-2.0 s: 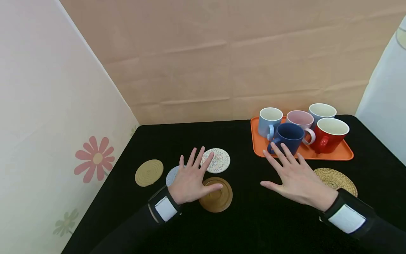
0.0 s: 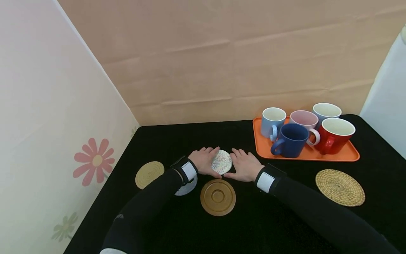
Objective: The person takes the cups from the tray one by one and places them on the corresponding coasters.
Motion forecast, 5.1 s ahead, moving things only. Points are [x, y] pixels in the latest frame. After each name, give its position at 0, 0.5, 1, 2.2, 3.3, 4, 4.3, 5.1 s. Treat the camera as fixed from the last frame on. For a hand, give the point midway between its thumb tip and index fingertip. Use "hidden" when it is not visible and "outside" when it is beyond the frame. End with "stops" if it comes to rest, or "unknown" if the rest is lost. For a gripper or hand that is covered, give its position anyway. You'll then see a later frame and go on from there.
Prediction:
white speckled coaster: [219, 162] [219, 162] [219, 161] [195, 151] [187, 146] [184, 145] stops
left hand: [224, 162] [224, 162] [223, 162] [199, 151] [190, 145] [186, 145] [186, 145] [205, 164]
right hand: [231, 166] [231, 165] [230, 165] [220, 160] [210, 158] [211, 157] [211, 157] [228, 173]

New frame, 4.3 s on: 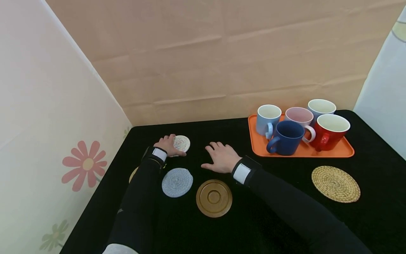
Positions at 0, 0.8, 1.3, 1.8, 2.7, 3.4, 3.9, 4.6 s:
brown wooden coaster: [214, 198] [214, 198] [214, 198] [214, 197] [215, 191] [219, 178] [219, 172] [218, 168]
left hand: [181, 145] [200, 165] [211, 195] unknown
right hand: [207, 157] [223, 173] [230, 194] [230, 200] [229, 194] [230, 179] [230, 173] [224, 171]

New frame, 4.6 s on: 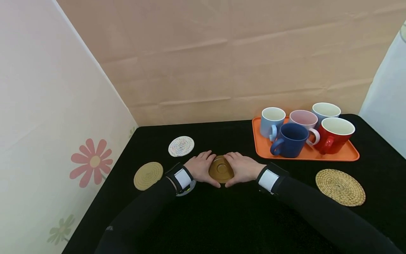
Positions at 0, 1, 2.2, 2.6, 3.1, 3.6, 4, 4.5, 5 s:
brown wooden coaster: [221, 169] [220, 152] [220, 142] stops
light blue woven coaster: [183, 183] [183, 183] [183, 183] [183, 183] [183, 183] [183, 183] [183, 181] [190, 180] [198, 180]
right hand: [227, 171] [225, 155] [225, 144] [222, 148] [208, 170] [203, 178] [204, 180] [206, 181] [212, 180]

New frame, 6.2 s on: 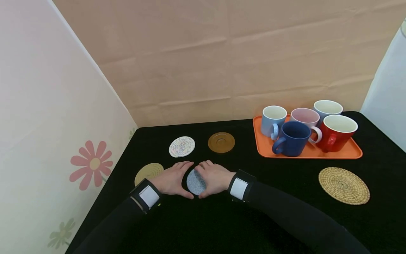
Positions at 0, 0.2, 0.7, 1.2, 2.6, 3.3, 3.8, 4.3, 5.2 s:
light blue woven coaster: [200, 181] [202, 181] [212, 179] [218, 178] [224, 177] stops
tan rope coaster: [149, 176] [149, 176] [149, 176] [149, 176] [149, 176] [149, 176] [149, 176] [151, 175] [159, 178]
right hand: [199, 185] [201, 185] [211, 183] [218, 183] [219, 173] [201, 180] [192, 184] [194, 183] [196, 185]

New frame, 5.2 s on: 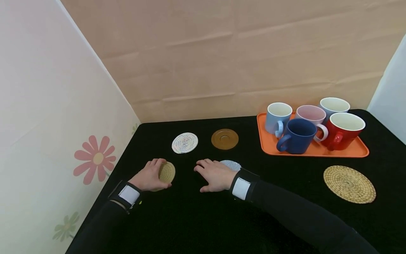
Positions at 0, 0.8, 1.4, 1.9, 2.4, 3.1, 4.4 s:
tan rope coaster: [162, 174] [172, 176] [180, 178] [182, 178] stops
left hand: [170, 174] [181, 177] [189, 178] [191, 178] [193, 179] [194, 173] [272, 189]
right hand: [199, 182] [197, 180] [202, 177] [205, 175] [207, 174] [219, 178] [333, 178]

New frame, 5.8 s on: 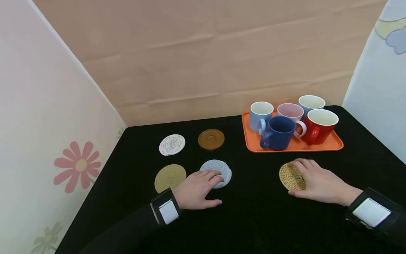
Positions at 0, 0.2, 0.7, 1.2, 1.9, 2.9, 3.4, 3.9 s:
large wicker coaster: [300, 179] [290, 180] [269, 186] [254, 194] [254, 199] [250, 206] [237, 215] [217, 222]
left hand: [226, 194] [223, 193] [217, 193] [216, 191] [255, 196] [262, 209] [249, 218] [230, 227]
right hand: [293, 180] [284, 182] [263, 189] [249, 200] [266, 195] [270, 200] [258, 205] [252, 202]

